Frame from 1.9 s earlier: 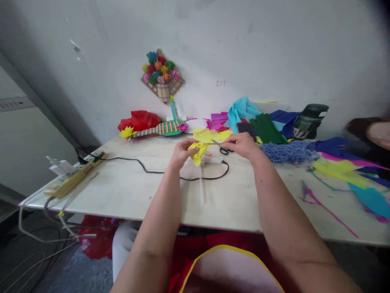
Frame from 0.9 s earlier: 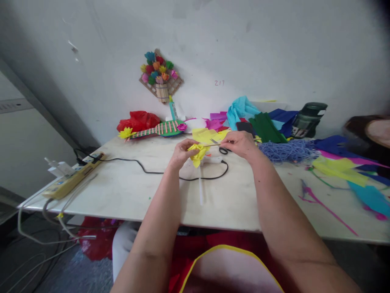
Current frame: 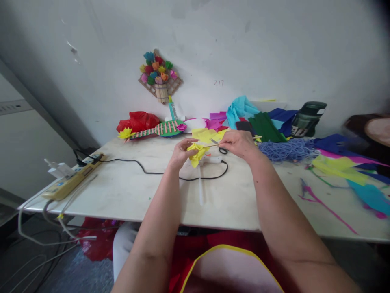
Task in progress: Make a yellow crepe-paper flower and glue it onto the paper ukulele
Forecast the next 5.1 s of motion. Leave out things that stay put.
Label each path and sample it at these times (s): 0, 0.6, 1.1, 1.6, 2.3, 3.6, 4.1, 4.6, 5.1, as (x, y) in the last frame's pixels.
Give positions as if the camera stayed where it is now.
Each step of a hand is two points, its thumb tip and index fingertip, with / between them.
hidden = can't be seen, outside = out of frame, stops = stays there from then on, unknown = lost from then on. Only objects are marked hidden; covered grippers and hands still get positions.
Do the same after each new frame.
yellow crepe-paper flower: (197, 154) (196, 153) (195, 153) (195, 153) (194, 150) (202, 149) (205, 152) stops
thin wooden stick: (216, 145) (215, 145) (215, 144) (216, 143) (218, 139) (220, 129) (216, 130) (214, 135) (212, 137)
right hand: (220, 144)/(220, 147) (219, 144)/(219, 146) (218, 143)/(218, 146) (221, 142)/(221, 145) (219, 140)/(219, 143) (209, 140)/(214, 145) (211, 141)/(213, 144) (209, 143)/(211, 145) (212, 134)/(212, 143)

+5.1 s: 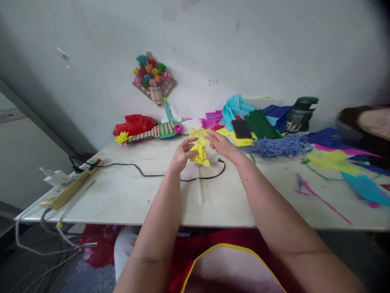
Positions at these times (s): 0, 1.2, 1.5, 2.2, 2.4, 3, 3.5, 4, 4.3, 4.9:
yellow crepe-paper flower: (200, 152) (197, 158) (197, 158) (196, 160) (197, 160) stops
thin wooden stick: (207, 137) (201, 145) (200, 145) (198, 146) stops
left hand: (198, 152)/(197, 140) (193, 146)/(193, 151) (193, 146)/(192, 152) (193, 148)/(188, 155) (194, 148)/(192, 153) (196, 148)/(193, 154) (197, 149)/(195, 154) (197, 150)/(193, 155) (196, 148)/(192, 153) (198, 147)/(191, 156)
right hand: (207, 134)/(208, 143) (201, 147)/(196, 146) (200, 147)/(195, 147) (200, 149)/(192, 146) (200, 149)/(193, 147) (199, 147)/(197, 150) stops

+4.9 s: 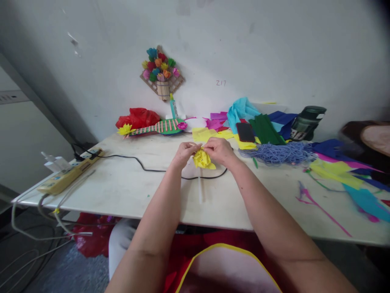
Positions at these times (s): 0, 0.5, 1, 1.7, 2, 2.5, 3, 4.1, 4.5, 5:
yellow crepe-paper flower: (203, 160) (202, 158) (203, 157) (204, 157) (204, 157) (204, 157) (204, 153) (206, 148) (206, 148) (207, 151)
left hand: (203, 145)/(195, 154) (203, 145)/(195, 153) (202, 146)/(199, 151) (200, 144)/(193, 151) (202, 145)/(194, 153) (203, 145)/(200, 150) (197, 146)/(198, 141) (206, 150)/(197, 141) (206, 150)/(201, 142) (205, 151)/(202, 144)
right hand: (205, 148)/(202, 151) (204, 147)/(202, 150) (205, 147)/(203, 151) (205, 146)/(202, 150) (206, 147)/(204, 151) (207, 147)/(204, 150) (207, 145)/(203, 148) (210, 141)/(205, 143) stops

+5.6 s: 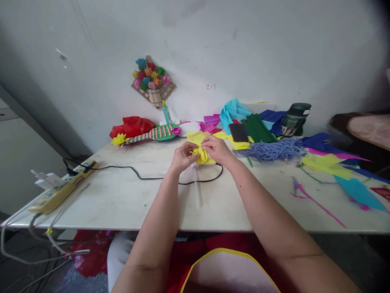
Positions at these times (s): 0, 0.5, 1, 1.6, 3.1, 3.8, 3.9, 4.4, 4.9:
left hand: (200, 155)/(196, 148) (200, 157)/(197, 151) (203, 157)/(198, 151) (202, 156)/(198, 150) (198, 146)/(186, 132) (197, 151)/(197, 143) (201, 156)/(199, 144) stops

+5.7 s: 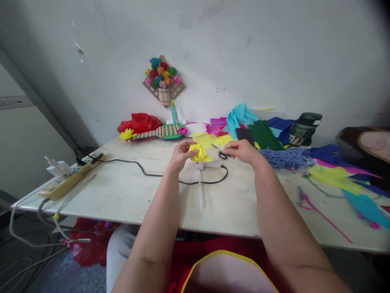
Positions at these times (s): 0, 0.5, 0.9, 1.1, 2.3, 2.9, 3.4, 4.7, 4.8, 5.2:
yellow crepe-paper flower: (199, 153) (191, 147) (189, 146) (189, 146) (196, 149) (197, 149) (198, 149) (196, 148) (195, 146) (186, 143)
thin wooden stick: (227, 147) (252, 164) (251, 171) stops
white hot glue gun: (203, 165) (203, 165) (201, 163) (206, 157) (225, 141) (226, 141) (225, 141) (226, 138) (228, 138) (213, 152)
left hand: (199, 152)/(195, 145) (193, 146)/(188, 140) (190, 146)/(186, 140) (190, 146)/(186, 140) (197, 148)/(193, 142) (198, 148)/(193, 142) (199, 150)/(194, 142) (196, 147)/(192, 141) (193, 145)/(188, 140) (184, 141)/(178, 137)
right hand: (222, 151)/(224, 153) (224, 155)/(222, 154) (209, 167)/(208, 160) (212, 159)/(213, 156) (218, 149)/(222, 153) (219, 151)/(222, 153) (218, 150)/(223, 154) (220, 148)/(225, 151) (221, 146)/(226, 150) (210, 159)/(213, 154)

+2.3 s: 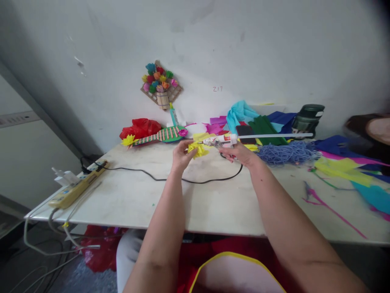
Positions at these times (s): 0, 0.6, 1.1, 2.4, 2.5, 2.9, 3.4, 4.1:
yellow crepe-paper flower: (197, 150) (197, 150) (198, 150) (196, 149) (195, 148) (186, 145) (187, 146) (191, 149)
white hot glue gun: (222, 142) (223, 141) (222, 141) (224, 138) (226, 137) (213, 152) (203, 161) (203, 163)
left hand: (197, 149)/(193, 143) (198, 149)/(193, 143) (199, 151)/(194, 144) (196, 148)/(192, 143) (193, 147)/(188, 142) (184, 143)/(178, 139) (185, 143)/(180, 141) (190, 144)/(185, 144)
right hand: (218, 149)/(222, 152) (219, 150)/(223, 152) (218, 150)/(224, 153) (220, 147)/(226, 150) (221, 145)/(226, 149) (211, 159)/(215, 154) (208, 163)/(207, 154) (207, 161)/(210, 155)

